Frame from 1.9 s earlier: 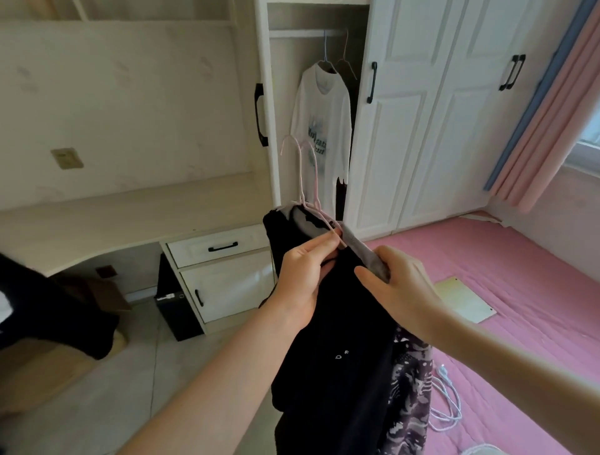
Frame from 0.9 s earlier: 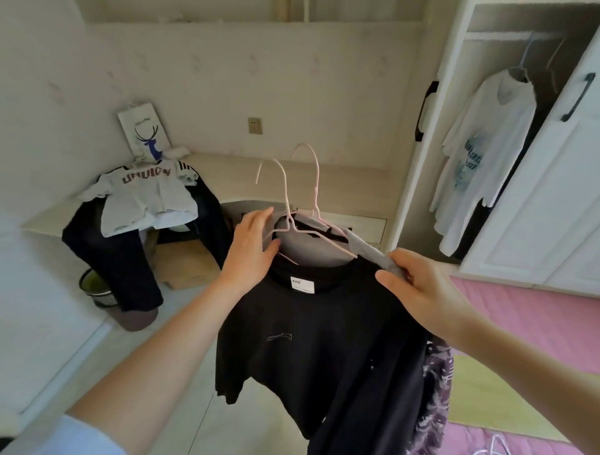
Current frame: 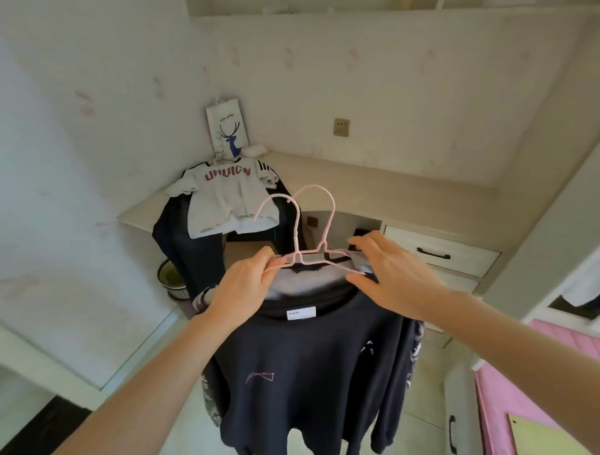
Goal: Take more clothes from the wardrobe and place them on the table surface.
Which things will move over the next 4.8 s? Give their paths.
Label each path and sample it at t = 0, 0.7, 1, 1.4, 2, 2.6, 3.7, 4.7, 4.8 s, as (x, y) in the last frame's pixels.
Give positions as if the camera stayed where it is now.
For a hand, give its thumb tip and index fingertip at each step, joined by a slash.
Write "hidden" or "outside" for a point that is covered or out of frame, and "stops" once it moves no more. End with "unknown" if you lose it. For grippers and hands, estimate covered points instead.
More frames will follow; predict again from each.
black sweatshirt and camouflage top on pink hangers: (307, 361) (246, 268) (257, 229) (253, 190) (212, 156) (199, 139) (219, 132) (226, 172) (226, 172)
left hand: (286, 260)/(271, 268) (242, 224)/(228, 215) (243, 181)/(233, 186) (229, 155)/(218, 165) (191, 128)/(181, 129) (159, 111)/(158, 118) (183, 101)/(183, 100) (197, 159)/(197, 160) (196, 159)/(197, 159)
right hand: (346, 273)/(348, 239) (278, 196)/(283, 180) (281, 179)/(279, 171) (262, 154)/(267, 159) (234, 122)/(241, 129) (223, 97)/(228, 103) (240, 104)/(233, 94) (243, 156)/(234, 150) (242, 155)/(234, 149)

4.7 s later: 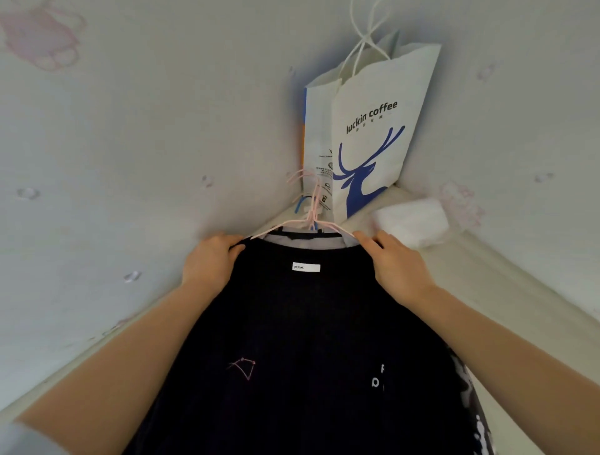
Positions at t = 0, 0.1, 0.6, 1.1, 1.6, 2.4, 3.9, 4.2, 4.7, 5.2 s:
black sweatshirt and camouflage top on pink hangers: (307, 356) (307, 351) (308, 362) (306, 390) outside outside outside hidden hidden hidden
left hand: (241, 244)/(246, 238) (242, 239)/(246, 233) (246, 253)/(242, 243) (248, 284)/(242, 256) (252, 428)/(256, 375) unknown
right hand: (379, 265)/(359, 234) (378, 257)/(359, 227) (362, 258)/(355, 237) (364, 290)/(366, 259) outside/(381, 413) unknown

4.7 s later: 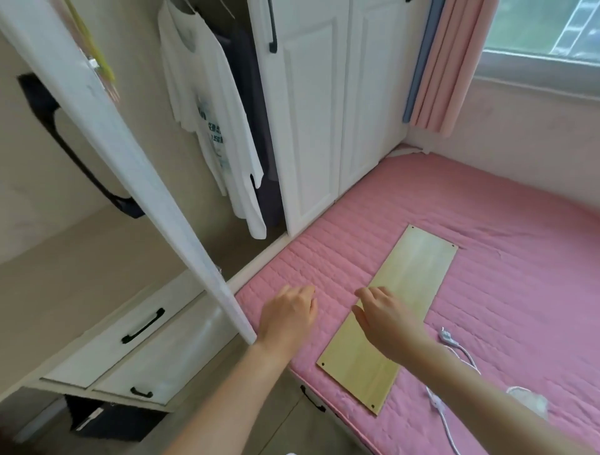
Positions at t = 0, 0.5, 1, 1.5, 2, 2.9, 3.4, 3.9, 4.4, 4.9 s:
white printed T-shirt on blue hanger: (216, 127) (216, 127) (216, 127) (216, 127) (230, 118) (206, 134) (203, 136) (200, 131) (206, 118) (216, 118)
black and gray garment on pink hanger: (258, 127) (258, 127) (258, 127) (258, 127) (254, 110) (246, 132) (232, 137) (231, 131) (233, 113) (241, 112)
left hand: (316, 294)/(317, 284) (308, 219)/(305, 212) (271, 122)/(265, 120) (212, 44)/(216, 59) (208, 9)/(204, 20) (178, 31)/(178, 24) (172, 46)/(177, 38) (169, 16)/(173, 18) (169, 3)/outside (186, 5)/outside
right hand: (352, 306)/(357, 300) (356, 216)/(356, 211) (316, 117)/(314, 113) (259, 48)/(263, 49) (224, 22)/(223, 5) (213, 47)/(214, 18) (204, 46)/(203, 20) (200, 25)/(196, 27) (203, 10)/(196, 4) (218, 9)/(208, 9)

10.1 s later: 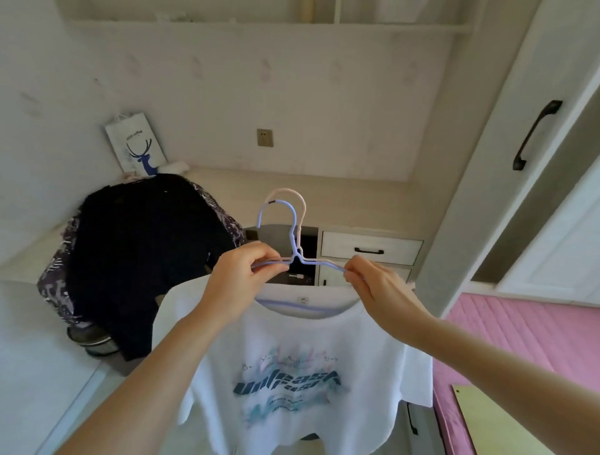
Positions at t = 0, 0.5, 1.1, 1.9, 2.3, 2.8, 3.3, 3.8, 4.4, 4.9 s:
white printed T-shirt on blue hanger: (292, 375) (202, 299) (188, 214) (132, 144) (109, 136) (123, 170) (137, 197) (145, 207) (146, 210) (144, 204)
left hand: (286, 266)/(282, 265) (180, 226)/(182, 220) (137, 160)/(119, 185) (71, 82)/(54, 103) (50, 75)/(39, 92) (74, 140)/(75, 144) (92, 182)/(93, 181) (101, 193)/(101, 194) (93, 200)/(90, 203) (86, 186)/(85, 188)
right hand: (348, 271)/(350, 283) (256, 214)/(256, 223) (218, 150)/(219, 159) (147, 82)/(147, 90) (117, 73)/(119, 80) (129, 124)/(131, 129) (139, 160)/(144, 163) (156, 173)/(160, 177) (169, 176)/(171, 178) (165, 168)/(166, 169)

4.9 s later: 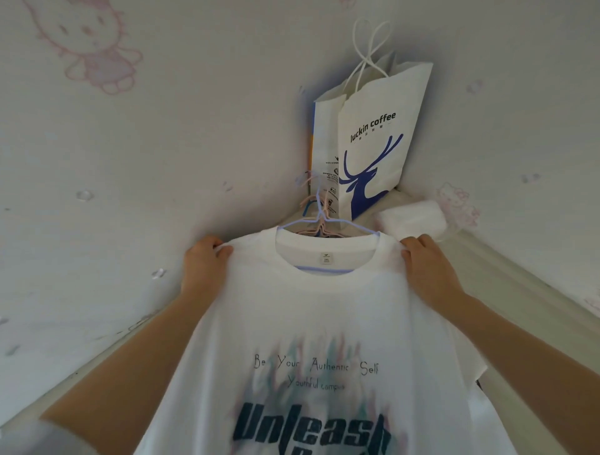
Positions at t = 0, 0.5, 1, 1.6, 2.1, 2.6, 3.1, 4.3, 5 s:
white printed T-shirt on blue hanger: (317, 366) (317, 370) (319, 373) (317, 404) outside outside outside hidden hidden
left hand: (226, 246)/(223, 249) (236, 247)/(233, 251) (248, 257)/(243, 252) (276, 309)/(269, 280) (258, 445)/(261, 401) outside unknown
right hand: (408, 251)/(405, 247) (402, 256)/(399, 249) (403, 270)/(401, 254) (412, 327)/(411, 297) outside outside unknown

